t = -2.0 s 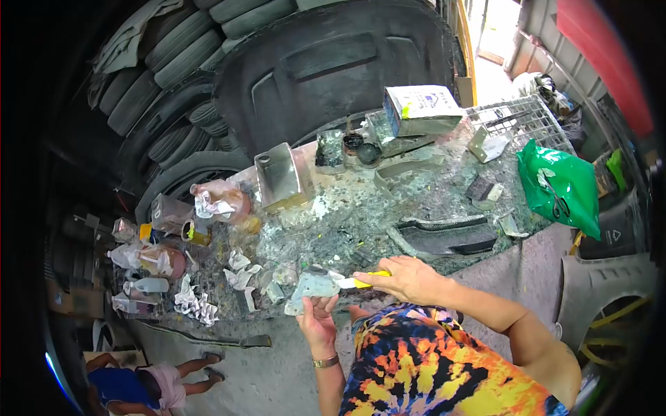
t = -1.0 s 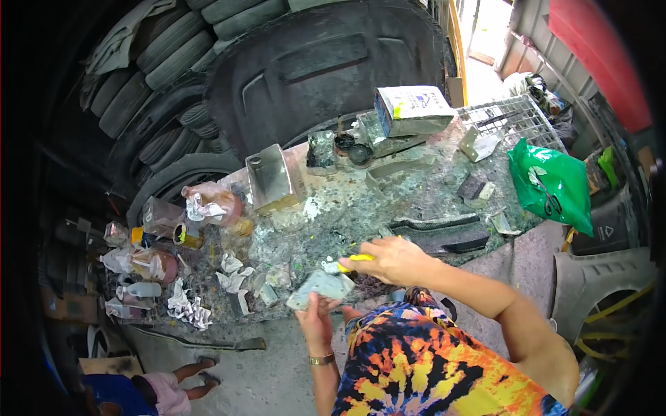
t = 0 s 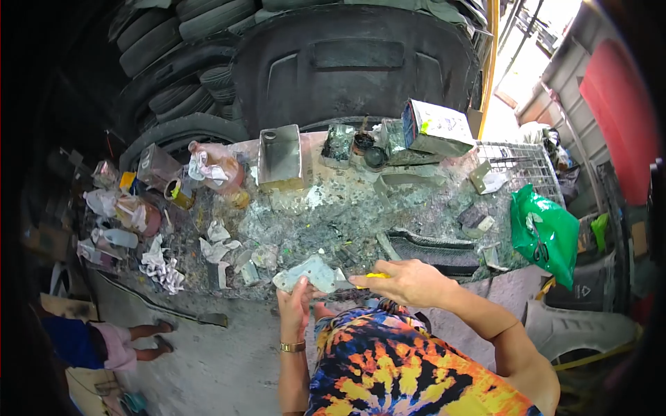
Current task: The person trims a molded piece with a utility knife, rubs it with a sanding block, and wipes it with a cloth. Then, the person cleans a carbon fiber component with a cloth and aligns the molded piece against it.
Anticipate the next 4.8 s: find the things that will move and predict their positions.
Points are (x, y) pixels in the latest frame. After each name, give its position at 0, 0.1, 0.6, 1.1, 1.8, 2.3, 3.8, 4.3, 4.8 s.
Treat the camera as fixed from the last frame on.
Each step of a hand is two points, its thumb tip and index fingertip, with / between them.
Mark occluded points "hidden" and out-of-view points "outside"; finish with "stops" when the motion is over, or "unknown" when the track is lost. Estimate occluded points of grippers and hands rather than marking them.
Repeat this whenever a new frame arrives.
yellow utility knife: (373, 278) (373, 281) (374, 281) (370, 278) (355, 260) (363, 268) (369, 271) (358, 294) (372, 269)
right hand: (384, 291)/(354, 276) (383, 294)/(353, 281) (381, 293)/(355, 281) (368, 291)/(349, 277) (363, 264)/(356, 241) (365, 279)/(345, 264) (371, 283)/(351, 271) (369, 297)/(349, 285) (382, 276)/(367, 257)

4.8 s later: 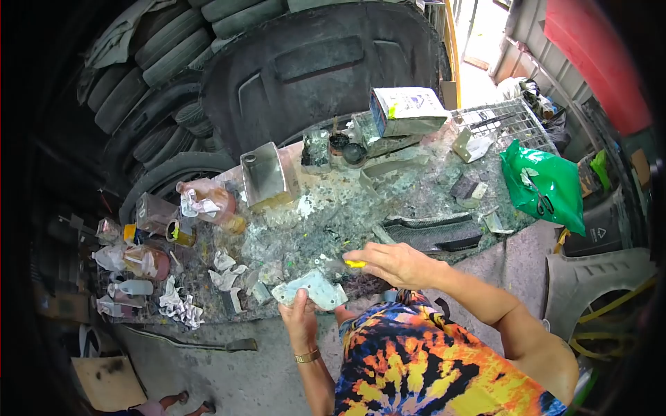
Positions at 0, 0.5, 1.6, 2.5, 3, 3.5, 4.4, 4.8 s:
pale blue-gray molded piece: (310, 289) (316, 277) (283, 263) (275, 270) (273, 294) (275, 293) (285, 298) (285, 295)
yellow utility knife: (356, 264) (332, 283) (102, 344) (147, 381) (151, 383) (168, 388) (180, 377) (185, 381)
left hand: (299, 289)/(295, 278) (303, 275)/(303, 269) (271, 266)/(285, 260) (265, 275)/(273, 268) (268, 297)/(273, 291) (279, 293)/(281, 297) (286, 296)/(288, 298) (285, 296)/(286, 295)
right hand: (367, 269)/(348, 254) (369, 268)/(360, 255) (321, 275)/(327, 266) (332, 304)/(326, 289) (311, 329)/(299, 311) (313, 315)/(304, 298) (320, 325)/(311, 312) (328, 325)/(313, 310)

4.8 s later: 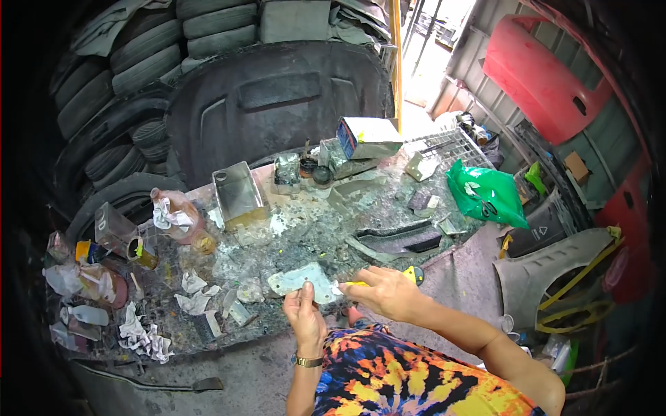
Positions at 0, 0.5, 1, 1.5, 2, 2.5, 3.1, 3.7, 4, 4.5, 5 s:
pale blue-gray molded piece: (305, 282) (308, 285) (301, 286) (301, 286) (289, 285) (299, 281) (290, 270) (316, 253) (318, 256) (316, 258) (315, 260)
yellow utility knife: (362, 284) (351, 286) (344, 279) (376, 259) (385, 253) (355, 229) stops
dark gray sanding block: hidden hidden hidden hidden hidden hidden (339, 242) (367, 223) (360, 221) (344, 234) (351, 237)
left hand: (306, 283)/(306, 282) (310, 285)/(311, 285) (302, 285)/(303, 284) (303, 287)/(303, 284) (284, 285)/(285, 280) (298, 287)/(296, 279) (294, 269)/(298, 260) (320, 249)/(322, 245) (325, 252)/(325, 247) (325, 253)/(324, 248) (327, 255)/(327, 253)
right hand: (359, 299)/(344, 284) (353, 284)/(341, 271) (355, 277)/(348, 265) (348, 279)/(340, 271) (350, 283)/(345, 279) (322, 268)/(325, 256) (343, 234)/(336, 232) (369, 220)/(364, 216) (356, 218)/(357, 215) (344, 231)/(344, 225) (348, 233)/(351, 223)

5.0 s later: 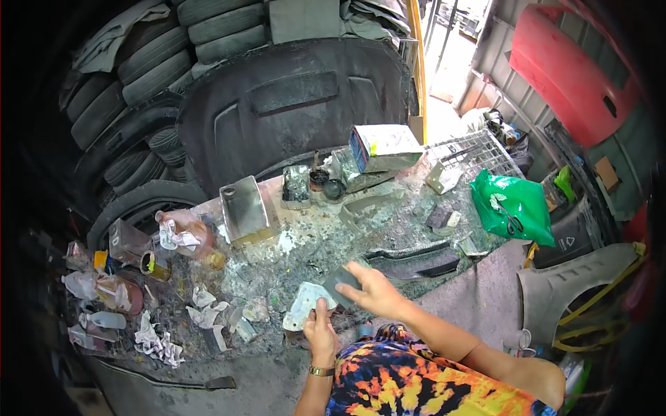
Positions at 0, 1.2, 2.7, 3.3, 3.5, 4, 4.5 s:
dark gray sanding block: (342, 285) (342, 270) (326, 256) (315, 275) (314, 273) stops
right hand: (338, 281)/(344, 269) (338, 272)/(346, 272) (321, 251)/(331, 253) (319, 273)/(330, 270) (317, 268)/(328, 267) (316, 272)/(326, 268) (313, 271)/(323, 265)

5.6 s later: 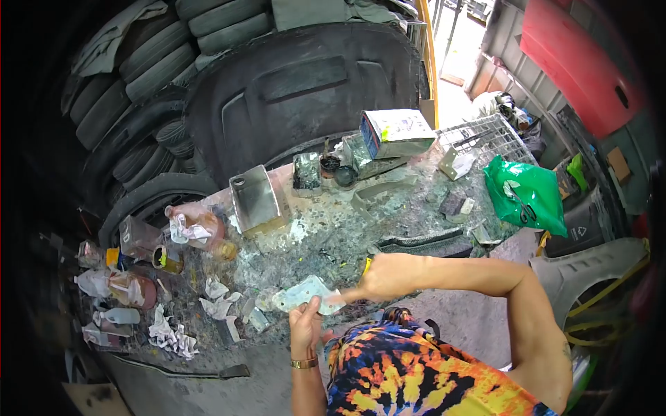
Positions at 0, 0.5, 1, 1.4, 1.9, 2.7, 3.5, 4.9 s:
pale blue-gray molded piece: (308, 294) (307, 304) (306, 317) (297, 321) (302, 318) (312, 309) (322, 308) (302, 294)
yellow utility knife: (367, 265) (367, 265) (367, 265) (365, 283) (341, 299) (327, 342) (351, 341) (356, 331)
left hand: (317, 297)/(318, 288) (316, 308)/(318, 302) (315, 320)/(315, 312) (298, 315)/(308, 307) (301, 309)/(309, 310) (313, 302)/(316, 300) (319, 301)/(323, 300) (289, 301)/(299, 288)
right hand: (372, 293)/(331, 293) (347, 276)/(348, 262) (361, 280)/(355, 275) (368, 287)/(361, 284) (354, 280)/(348, 274) (348, 313)/(348, 300) (370, 321)/(373, 306) (351, 312)/(350, 296)

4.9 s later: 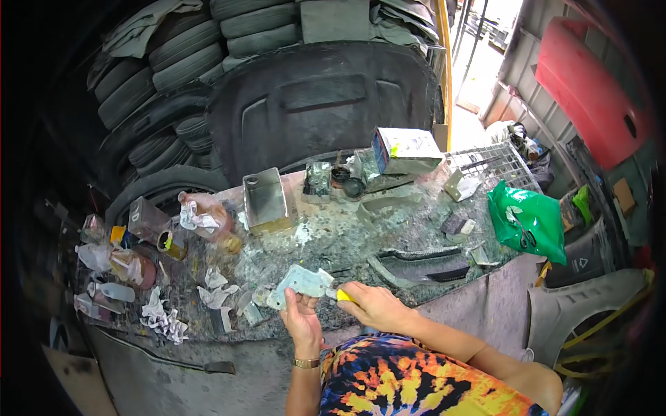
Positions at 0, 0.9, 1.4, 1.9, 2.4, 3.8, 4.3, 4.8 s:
pale blue-gray molded piece: (299, 284) (290, 279) (282, 280) (300, 277) (308, 274) (310, 272) (309, 281) (326, 306)
yellow utility knife: (342, 295) (330, 288) (395, 232) (354, 254) (345, 268) (361, 253) (356, 274) (358, 277)
left hand: (286, 288)/(297, 278) (278, 292)/(290, 276) (273, 293)/(281, 278) (290, 287)/(298, 275) (299, 283)/(310, 270) (301, 281)/(313, 270) (296, 287)/(308, 279) (317, 305)/(317, 303)
right hand: (342, 304)/(343, 290) (328, 296)/(331, 284) (390, 237)/(397, 234) (352, 258)/(359, 250) (340, 270)/(347, 268) (358, 255)/(366, 250) (350, 282)/(358, 273) (354, 289)/(355, 272)

